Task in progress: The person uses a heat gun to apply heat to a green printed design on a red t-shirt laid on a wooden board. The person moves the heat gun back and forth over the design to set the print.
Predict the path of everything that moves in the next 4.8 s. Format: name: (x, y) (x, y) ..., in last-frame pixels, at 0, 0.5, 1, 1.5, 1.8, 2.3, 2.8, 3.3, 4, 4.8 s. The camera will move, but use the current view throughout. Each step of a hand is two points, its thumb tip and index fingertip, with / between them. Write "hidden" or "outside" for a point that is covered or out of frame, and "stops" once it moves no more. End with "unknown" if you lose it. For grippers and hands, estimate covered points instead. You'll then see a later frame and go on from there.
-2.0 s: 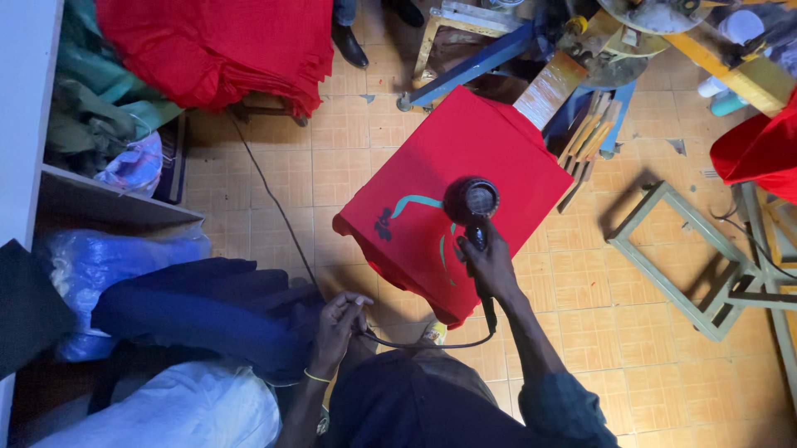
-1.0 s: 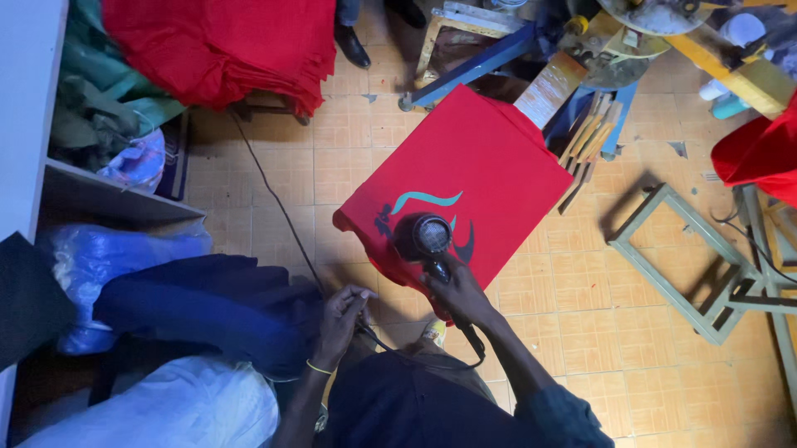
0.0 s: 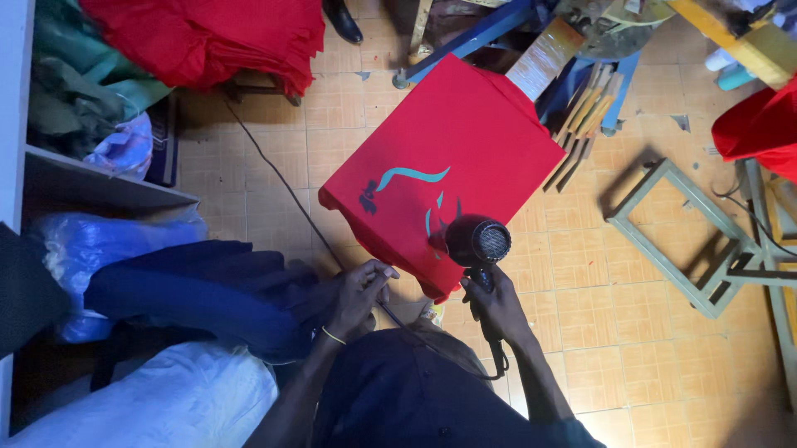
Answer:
black hair-dryer-style heat gun: (479, 250) (509, 241) (490, 234) (498, 241) (502, 238) (495, 226) (496, 249) (491, 245) (509, 225) (483, 231)
right hand: (459, 278)/(465, 271) (484, 269)/(488, 264) (472, 263)/(478, 255) (478, 268)/(483, 261) (480, 265)/(484, 265) (475, 256)/(483, 247) (476, 276)/(481, 271) (474, 274)/(477, 270) (482, 259)/(487, 253) (468, 260)/(474, 250)

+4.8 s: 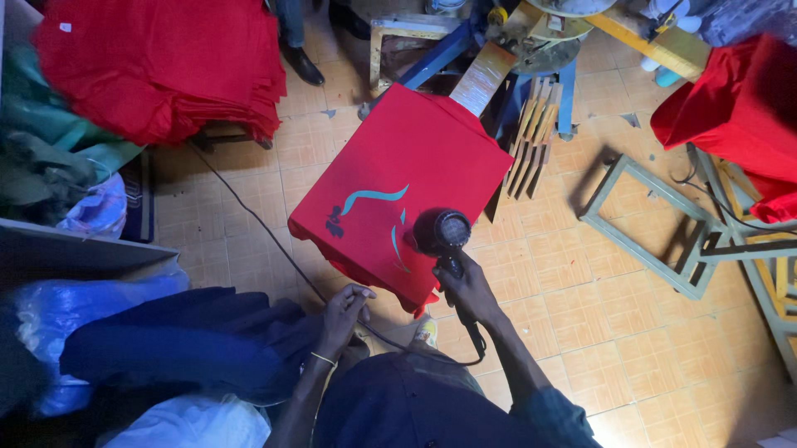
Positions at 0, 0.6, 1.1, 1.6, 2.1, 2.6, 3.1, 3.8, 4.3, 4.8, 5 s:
black hair-dryer-style heat gun: (443, 240) (353, 223) (343, 205) (387, 180) (419, 190) (435, 226) (450, 235) (448, 242) (455, 238) (455, 247) (450, 249)
left hand: (367, 293)/(375, 297) (343, 301)/(351, 302) (324, 305)/(333, 306) (332, 291)/(341, 292) (335, 289)/(343, 289) (355, 281)/(363, 285) (360, 290)/(368, 291) (363, 282)/(368, 288) stops
right hand: (432, 270)/(438, 260) (349, 255)/(357, 245) (338, 237)/(347, 231) (375, 214)/(384, 211) (411, 218)/(415, 221) (430, 254)/(431, 257) (437, 265)/(439, 264) (442, 261)/(442, 279) (440, 272)/(444, 263) (444, 281)/(445, 267) (439, 282)/(441, 274)

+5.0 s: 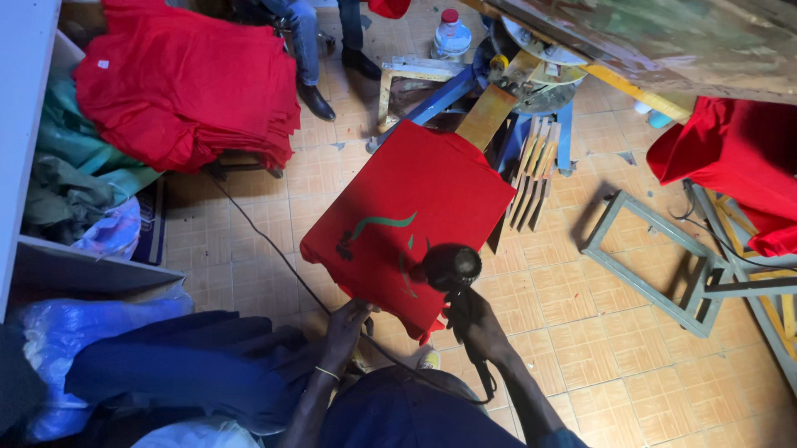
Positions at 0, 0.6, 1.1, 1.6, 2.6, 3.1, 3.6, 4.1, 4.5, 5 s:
black hair-dryer-style heat gun: (453, 275) (467, 258) (467, 277) (437, 244) (462, 282) (487, 275) (469, 279) (461, 276) (458, 254) (469, 264)
left hand: (370, 305)/(376, 310) (361, 310)/(367, 313) (368, 311)/(372, 313) (362, 309)/(368, 312) (370, 308)/(376, 313) (368, 314)/(372, 318) stops
right hand: (443, 307)/(444, 299) (451, 287)/(452, 281) (454, 308)/(455, 300) (431, 276)/(431, 269) (450, 321)/(452, 307) (470, 304)/(474, 294) (457, 310)/(458, 302) (449, 310)/(453, 303) (446, 292)/(450, 277) (457, 296)/(461, 287)

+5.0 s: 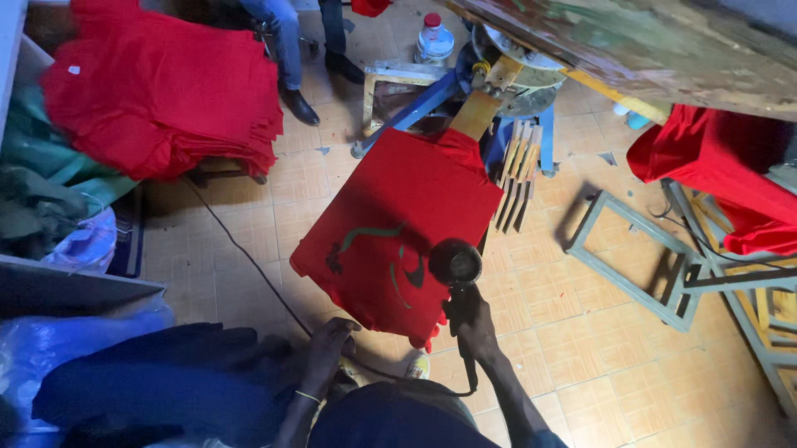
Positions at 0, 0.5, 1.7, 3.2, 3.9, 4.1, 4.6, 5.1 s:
black hair-dryer-style heat gun: (456, 271) (445, 266) (360, 257) (455, 295) (449, 279) (421, 273) (431, 279) (451, 311)
left hand: (351, 326)/(358, 330) (356, 319)/(362, 327) (333, 325)/(342, 320) (353, 315)/(358, 322) (350, 328)/(355, 334) (341, 328)/(347, 330) (345, 329)/(355, 330) (351, 334)/(360, 338)
right hand: (444, 304)/(448, 294) (435, 301)/(440, 289) (364, 290)/(362, 268) (450, 334)/(450, 324) (439, 313)/(440, 305) (418, 317)/(418, 292) (423, 314)/(427, 302) (437, 343)/(438, 334)

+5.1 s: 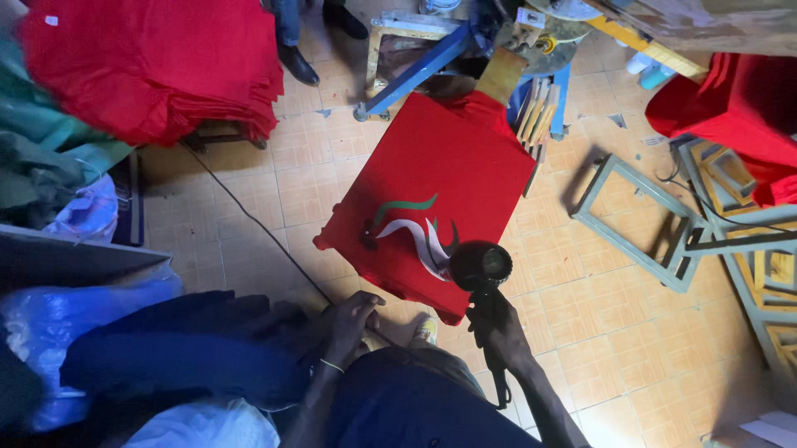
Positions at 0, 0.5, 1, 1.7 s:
black hair-dryer-style heat gun: (481, 275) (462, 257) (470, 253) (464, 261)
left hand: (375, 298)/(383, 303) (360, 287)/(369, 292) (382, 244)/(390, 247) (375, 257)/(385, 259)
right hand: (467, 307)/(466, 298) (438, 297)/(441, 278) (449, 284)/(450, 273) (441, 294)/(444, 285)

